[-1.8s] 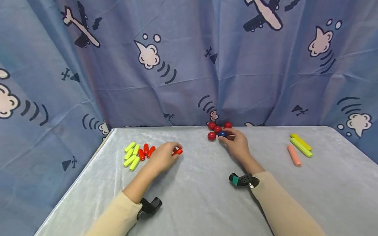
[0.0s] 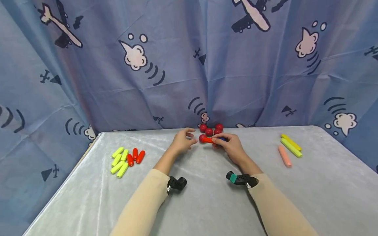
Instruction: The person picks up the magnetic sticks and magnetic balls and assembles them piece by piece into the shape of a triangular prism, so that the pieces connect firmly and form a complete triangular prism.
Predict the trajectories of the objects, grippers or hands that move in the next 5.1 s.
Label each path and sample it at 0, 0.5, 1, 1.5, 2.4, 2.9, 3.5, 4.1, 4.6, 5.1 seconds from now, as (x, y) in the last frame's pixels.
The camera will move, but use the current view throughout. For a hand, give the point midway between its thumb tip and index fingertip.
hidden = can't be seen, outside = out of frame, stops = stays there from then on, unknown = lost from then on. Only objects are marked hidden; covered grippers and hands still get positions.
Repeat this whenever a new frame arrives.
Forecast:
blue magnetic ball: hidden hidden hidden (221, 154) (222, 153) (222, 153) (220, 160) (217, 154) (212, 157) (210, 158)
short red magnetic stick: (207, 140) (212, 137) (211, 137) (214, 147) (216, 145) (216, 145) (221, 149) (225, 145) (219, 149) (219, 153)
short red magnetic stick: (135, 154) (135, 154) (135, 154) (135, 154) (174, 145) (195, 140) (208, 136) (228, 133) (216, 135) (218, 135)
red magnetic ball: (202, 138) (200, 135) (202, 136) (205, 136) (209, 132) (209, 133) (221, 135) (234, 135) (226, 140) hidden
left hand: (204, 137) (209, 135) (210, 134) (211, 133) (153, 151) (202, 140) (219, 134) (218, 132) (215, 130) (219, 128)
right hand: (218, 139) (221, 135) (218, 136) (213, 136) (218, 133) (217, 134) (221, 133) (229, 132) (223, 136) (222, 132)

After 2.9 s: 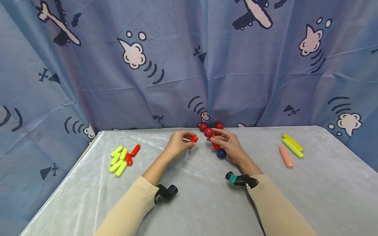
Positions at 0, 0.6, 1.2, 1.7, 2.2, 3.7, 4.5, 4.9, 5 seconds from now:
blue magnetic ball: (221, 153) (221, 160) (218, 154) (212, 156) (209, 158) (207, 152) (188, 157) stops
short red magnetic stick: (216, 146) (221, 149) (225, 145) (220, 149) (219, 153) (220, 150) (202, 155) stops
short red magnetic stick: (194, 140) (208, 135) (228, 133) (216, 134) (219, 135) (224, 141) (209, 143) stops
short red magnetic stick: (135, 150) (135, 150) (135, 150) (135, 150) (135, 150) hidden (189, 139) (194, 141) (194, 141)
red magnetic ball: (209, 132) (221, 135) (234, 135) (226, 140) hidden (228, 149) (213, 153) stops
red magnetic ball: hidden hidden (209, 131) (207, 130) (213, 129) (219, 127) (204, 130) stops
left hand: (202, 140) (219, 134) (218, 132) (216, 129) (219, 127) unknown
right hand: (217, 133) (221, 133) (229, 131) (223, 136) (223, 132) (227, 128) (212, 131) stops

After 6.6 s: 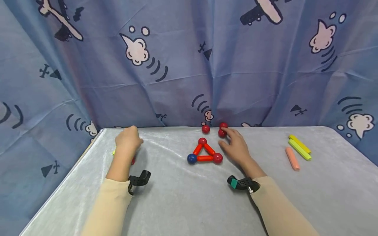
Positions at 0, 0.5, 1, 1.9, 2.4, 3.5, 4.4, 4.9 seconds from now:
blue magnetic ball: (192, 159) (192, 159) (192, 159) (192, 159) (192, 159) (187, 154) stops
short red magnetic stick: (205, 158) (205, 158) (204, 158) (199, 161) (199, 161) (198, 154) stops
short red magnetic stick: (133, 161) (155, 147) (175, 135) (196, 135) (197, 136) (198, 130) stops
red magnetic ball: (217, 158) (217, 158) (218, 161) (214, 163) (215, 163) (213, 151) stops
short lime magnetic stick: (124, 153) (124, 153) (124, 153) (124, 153) (124, 153) (169, 134) (187, 142) (187, 142)
short lime magnetic stick: (117, 147) (114, 144) (114, 144) (114, 144) (114, 144) (114, 144) (114, 144) (131, 133)
left hand: (148, 139) (145, 148) (185, 130) (205, 133) (197, 136) (178, 130) (194, 137) unknown
right hand: (227, 134) (227, 133) (212, 147) (207, 149) (207, 149) (209, 146) stops

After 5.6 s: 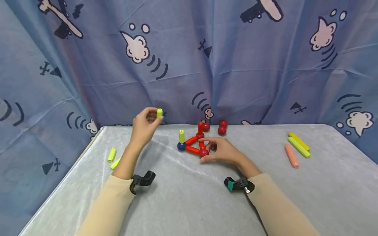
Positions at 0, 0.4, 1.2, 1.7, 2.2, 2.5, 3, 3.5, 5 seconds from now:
blue magnetic ball: (181, 146) hidden hidden (183, 138) stops
red magnetic ball: (222, 130) (222, 130) (222, 130) (222, 130) (212, 120) (209, 122) stops
short lime magnetic stick: (182, 136) (185, 126) (186, 131) stops
short lime magnetic stick: (159, 114) (196, 135) (201, 144) stops
left hand: (167, 115) (204, 135) (209, 148) (210, 149) (209, 153) (211, 154) (207, 154) (201, 150) (209, 152)
right hand: (205, 150) (205, 150) (215, 149) (226, 130) (215, 118) (212, 121) (212, 121) (212, 120) (222, 116)

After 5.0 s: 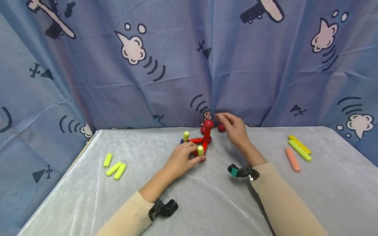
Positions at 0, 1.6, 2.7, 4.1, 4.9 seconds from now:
blue magnetic ball: (183, 142) (183, 142) hidden (191, 158) (191, 158)
short red magnetic stick: (205, 146) hidden (209, 152) stops
short red magnetic stick: (196, 140) (196, 140) (199, 148) stops
red magnetic ball: (201, 159) hidden (211, 164) (215, 165) (215, 165)
red magnetic ball: (221, 128) (221, 128) (218, 152) (221, 153) (221, 153)
red magnetic ball: (203, 130) (203, 130) (205, 130) (191, 134) (191, 137)
short lime magnetic stick: (186, 136) (186, 136) (191, 146) stops
short lime magnetic stick: (201, 151) (202, 156) (211, 160) (216, 169) (216, 169)
left hand: (209, 156) (213, 159) (201, 148) (201, 150) (202, 152)
right hand: (221, 119) (224, 115) (214, 133) (198, 135) (292, 154)

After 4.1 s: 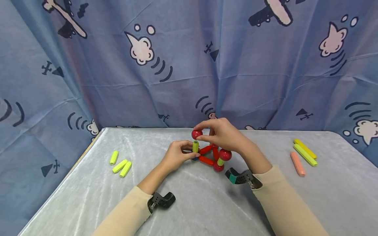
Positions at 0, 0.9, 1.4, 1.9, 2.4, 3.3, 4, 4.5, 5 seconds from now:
red magnetic ball: (225, 155) (225, 155) (225, 155) (225, 155) (225, 155) (225, 155) (225, 155) (247, 174) (245, 159)
short lime magnetic stick: (221, 162) (221, 162) (221, 162) (221, 162) (221, 162) (221, 162) (221, 162) (221, 162) (232, 169)
long pink magnetic stick: (298, 164) (301, 169) (282, 150) (215, 139) (210, 153) (210, 151) stops
right hand: (203, 136) (298, 158) (285, 146) (220, 132) (213, 149) (213, 149) (213, 149) (241, 170) (244, 163)

